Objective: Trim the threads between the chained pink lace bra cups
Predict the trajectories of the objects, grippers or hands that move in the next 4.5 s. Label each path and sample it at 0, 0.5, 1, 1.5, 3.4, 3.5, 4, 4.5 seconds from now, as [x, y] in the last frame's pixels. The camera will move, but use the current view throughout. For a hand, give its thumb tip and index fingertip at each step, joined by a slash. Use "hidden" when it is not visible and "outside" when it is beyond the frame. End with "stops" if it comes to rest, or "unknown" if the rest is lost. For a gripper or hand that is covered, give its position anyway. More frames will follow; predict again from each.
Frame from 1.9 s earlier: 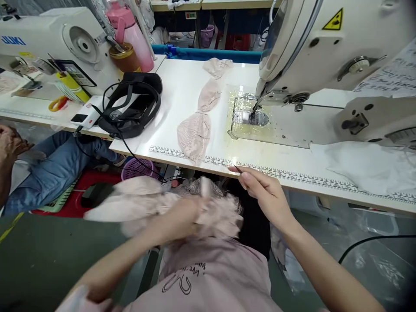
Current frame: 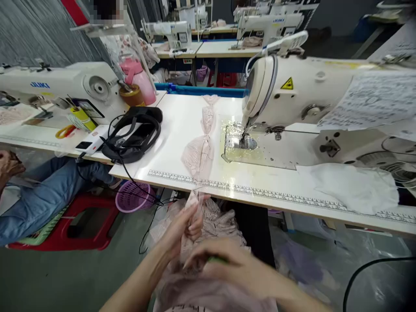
chain of pink lace bra cups: [200, 159] [199, 171] [198, 169] [198, 169] [202, 158] [201, 161] [199, 174] [200, 175]
green-handled thread snips: [214, 260] [207, 213] [203, 210] [201, 211] [189, 281] [193, 265] [205, 217] [203, 216]
left hand: [201, 202]/[208, 204] [199, 230]/[199, 248] [197, 226]/[198, 243] [196, 228]/[198, 245] [193, 197]/[205, 203] [192, 215]/[198, 223] [193, 234]/[198, 254] [197, 239]/[198, 255]
right hand: [199, 270]/[186, 266] [207, 210]/[221, 226] [205, 207]/[219, 223] [202, 209]/[222, 222] [181, 277]/[168, 281] [204, 232]/[188, 243] [206, 214]/[220, 232] [202, 211]/[218, 229]

